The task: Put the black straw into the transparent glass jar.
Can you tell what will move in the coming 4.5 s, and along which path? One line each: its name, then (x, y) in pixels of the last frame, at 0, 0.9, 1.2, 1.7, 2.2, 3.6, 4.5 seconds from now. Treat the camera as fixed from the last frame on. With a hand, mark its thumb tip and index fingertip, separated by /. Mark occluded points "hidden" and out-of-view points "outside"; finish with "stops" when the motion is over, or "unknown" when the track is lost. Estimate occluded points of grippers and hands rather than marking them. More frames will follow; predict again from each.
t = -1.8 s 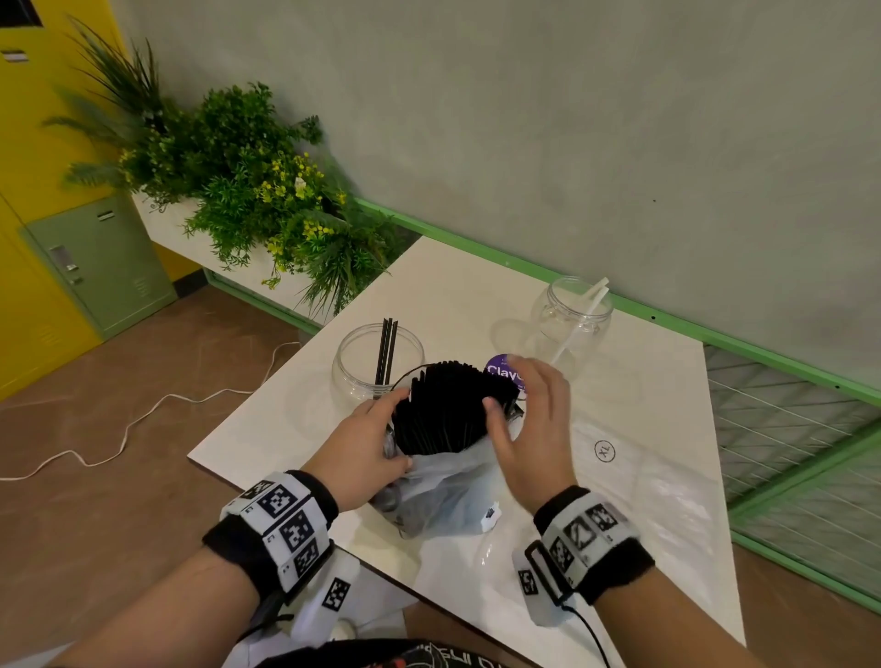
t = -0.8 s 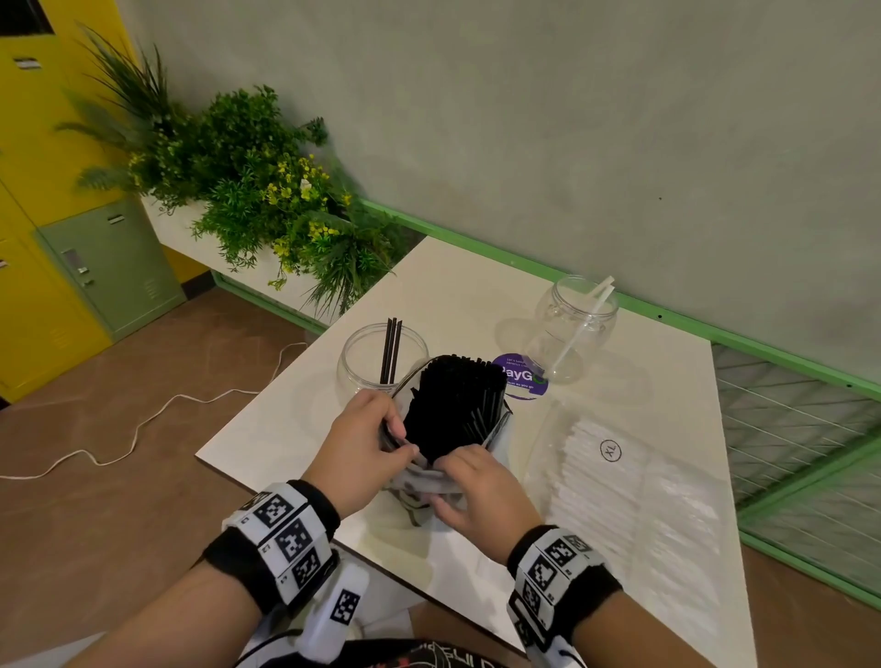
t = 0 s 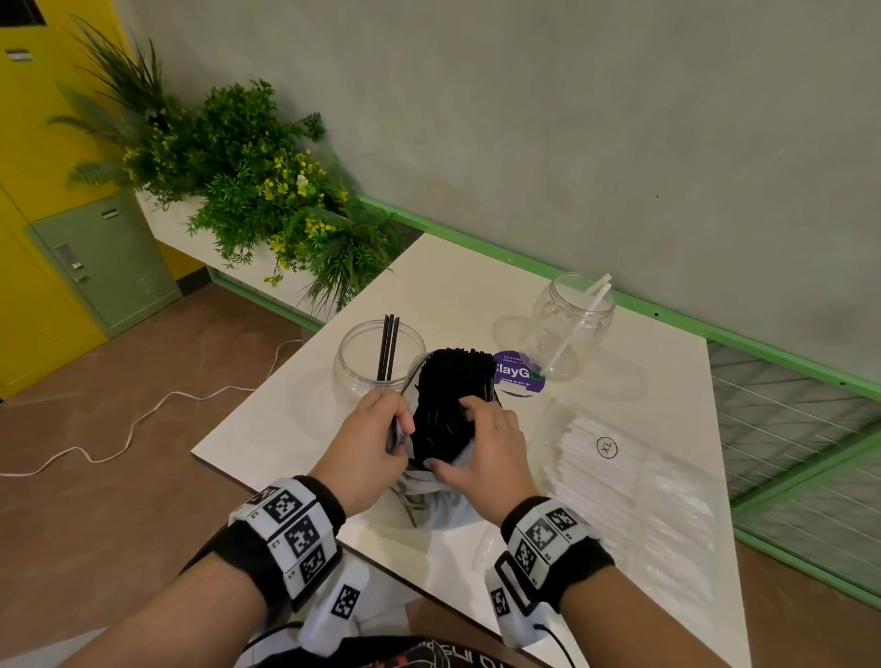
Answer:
left hand: (397, 445)/(410, 431) (406, 434)/(403, 428) (403, 436)/(400, 428) (414, 455)/(438, 419) (394, 450)/(408, 427) (412, 435)/(422, 389) (395, 446)/(416, 396)
right hand: (428, 462)/(460, 401) (505, 396)/(502, 357) (501, 400)/(501, 364) (421, 493)/(426, 439) (436, 499)/(434, 472) (451, 440)/(462, 411) (490, 420)/(490, 377)

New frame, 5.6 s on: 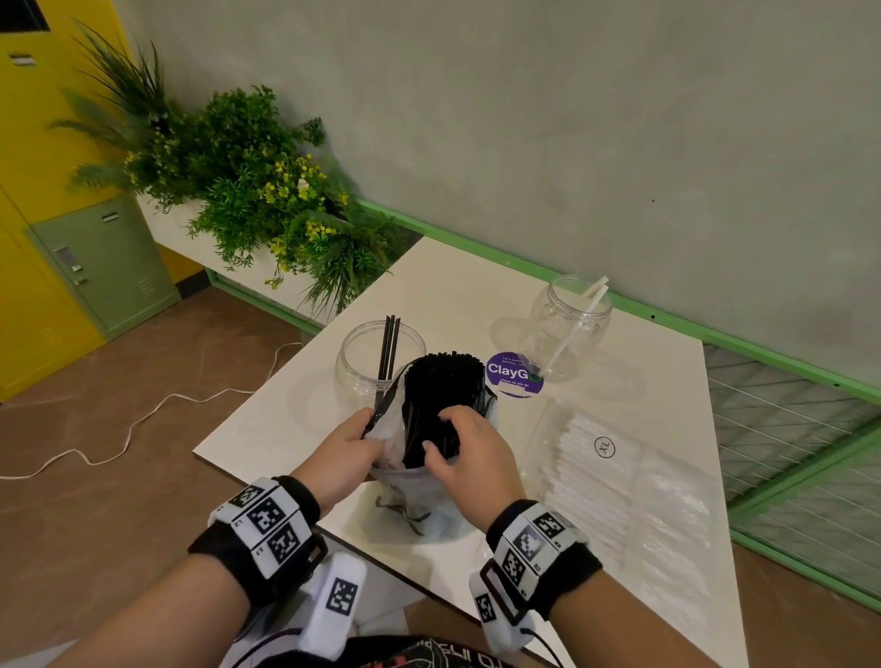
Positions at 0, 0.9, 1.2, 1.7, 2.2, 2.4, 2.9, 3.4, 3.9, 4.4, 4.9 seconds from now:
plastic bag of black straws: (432, 441) (433, 442) (427, 444) (430, 452) (442, 450) (458, 428) (468, 451) (470, 445) (463, 460) (456, 462) (352, 472)
left hand: (383, 455)/(404, 427) (392, 475)/(418, 429) (405, 481)/(394, 440) (392, 482)/(375, 422) (404, 483)/(427, 424) (417, 458)/(444, 428) (420, 451)/(427, 443) (455, 501)/(443, 398) (445, 493)/(428, 463) (445, 501)/(424, 422) (353, 504)/(343, 441)
right hand: (427, 441)/(435, 417) (427, 537)/(427, 480) (447, 499)/(436, 490) (466, 510)/(461, 479) (423, 485)/(474, 413) (440, 477)/(503, 401) (457, 491)/(499, 433) (454, 485)/(499, 416) (459, 496)/(491, 421) (450, 512)/(473, 439) (351, 498)/(380, 431)

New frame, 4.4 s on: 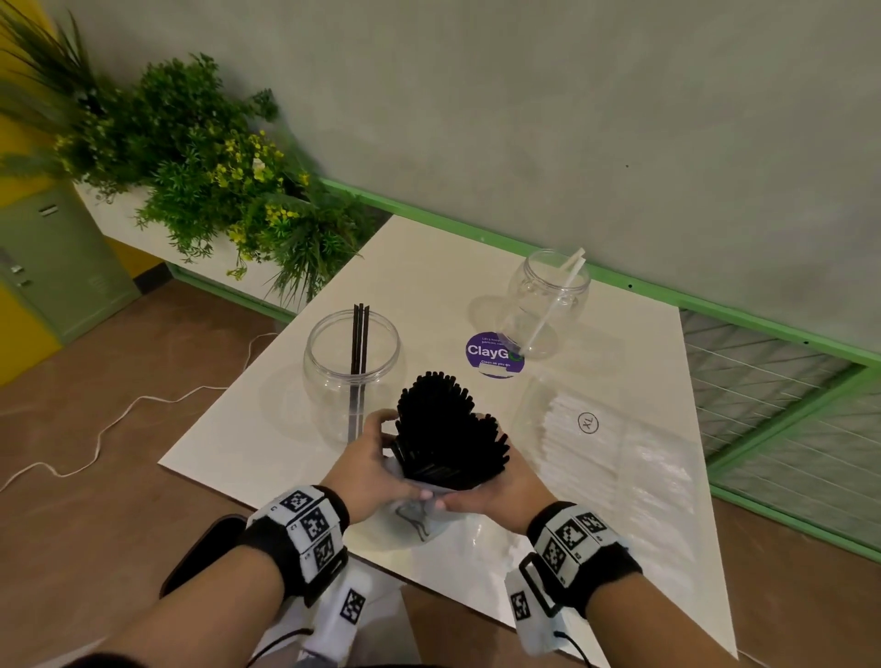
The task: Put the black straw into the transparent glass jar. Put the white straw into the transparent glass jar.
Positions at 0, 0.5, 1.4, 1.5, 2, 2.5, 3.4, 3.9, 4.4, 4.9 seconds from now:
plastic bag of black straws: (438, 455) (328, 476) (229, 385) (237, 392) (241, 387) (237, 396) (254, 404) (255, 410) stops
bunch of black straws: hidden hidden hidden hidden hidden (286, 374) (285, 323) (289, 357) (283, 328) (298, 294)
left hand: (429, 497)/(402, 416) (330, 512)/(318, 442) (233, 394)/(232, 364) (249, 408)/(237, 370) (248, 406)/(237, 372) (233, 411)/(247, 371) (230, 424)/(236, 387) (231, 426)/(237, 390) (232, 423)/(236, 386) (234, 420)/(243, 380)
right hand: (435, 508)/(455, 429) (328, 505)/(356, 430) (233, 391)/(276, 344) (238, 401)/(279, 353) (237, 385)/(281, 343) (237, 385)/(278, 378) (277, 311)/(289, 266) (278, 348)/(280, 319) (291, 292)/(286, 264) (314, 231)/(318, 200)

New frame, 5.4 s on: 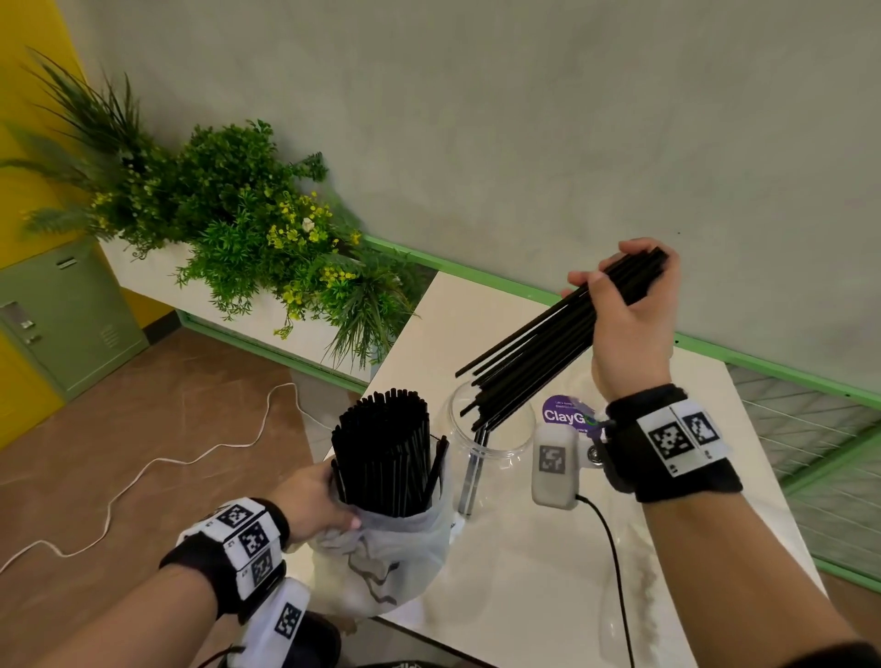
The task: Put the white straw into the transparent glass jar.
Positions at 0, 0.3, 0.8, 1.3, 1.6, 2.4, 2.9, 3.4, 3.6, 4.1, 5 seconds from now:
bunch of black straws: (562, 339) (531, 376) (499, 433) (499, 434) (489, 429) (477, 442) (485, 434) (485, 426) (486, 428) (492, 422) (492, 422)
left hand: (357, 523)/(355, 474) (357, 524)/(355, 470) (352, 525)/(345, 475) (352, 522)/(346, 476) (353, 522)/(347, 474) (343, 508)/(346, 505) (350, 512)/(361, 505) (355, 507)/(367, 497) (356, 506)/(364, 495) (353, 507)/(370, 489) (342, 508)/(364, 486)
right hand: (596, 276)/(622, 250) (558, 320)/(567, 295) (504, 381)/(500, 369) (512, 366)/(496, 338) (518, 361)/(497, 335) (452, 397)/(459, 388) (493, 382)/(486, 376) (517, 369)/(508, 364) (508, 377)/(503, 363) (418, 468)/(425, 423) (418, 459)/(403, 437)

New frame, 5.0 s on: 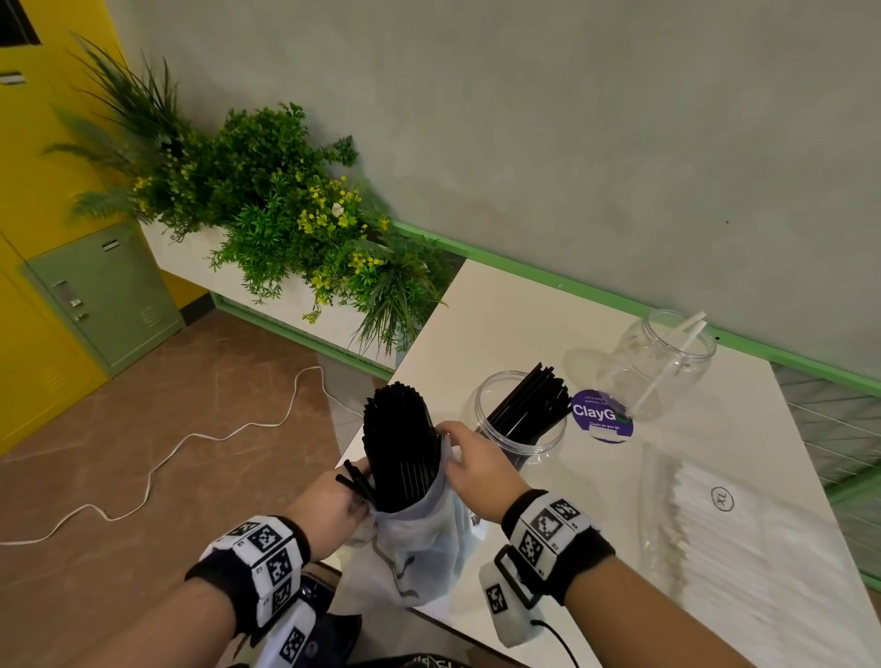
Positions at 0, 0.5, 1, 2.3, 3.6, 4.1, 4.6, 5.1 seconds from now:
plastic bag of black straws: (410, 496) (398, 482) (401, 475) (411, 484) (417, 487) stops
thick bunch of black straws: hidden hidden hidden (482, 423) (559, 374) (586, 374) (545, 397) (522, 414)
left hand: (368, 495)/(390, 474) (360, 491)/(369, 471) (362, 479)/(369, 453) (379, 484)/(379, 465) (372, 481)/(373, 481) (371, 480)/(371, 480) (369, 482)/(383, 479) (371, 477)/(382, 474)
right hand: (444, 450)/(430, 427) (451, 467)/(442, 463) (432, 506)/(437, 447) (464, 383)/(477, 386) (592, 297)/(624, 256) (633, 318)/(669, 277) (563, 361)/(583, 336) (543, 381)/(562, 339)

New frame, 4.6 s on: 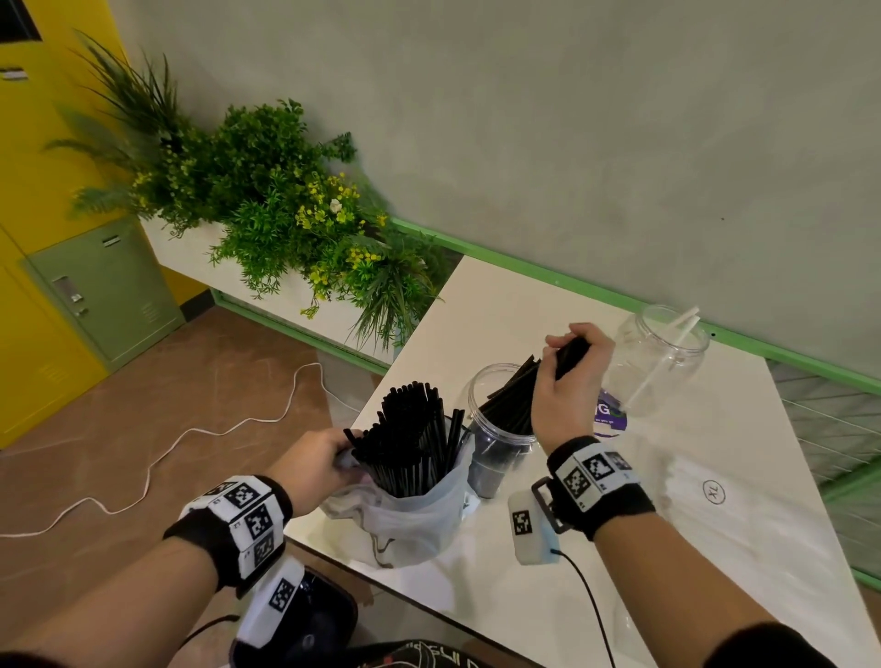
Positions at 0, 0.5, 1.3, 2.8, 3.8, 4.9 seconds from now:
thick bunch of black straws: (534, 386) (513, 405) (504, 406) (512, 404) (503, 404) (518, 418)
right hand: (553, 351)/(571, 325) (534, 372)/(553, 330) (491, 373)/(513, 331) (562, 375)/(570, 346) (497, 364)/(505, 353) (511, 368)/(510, 346)

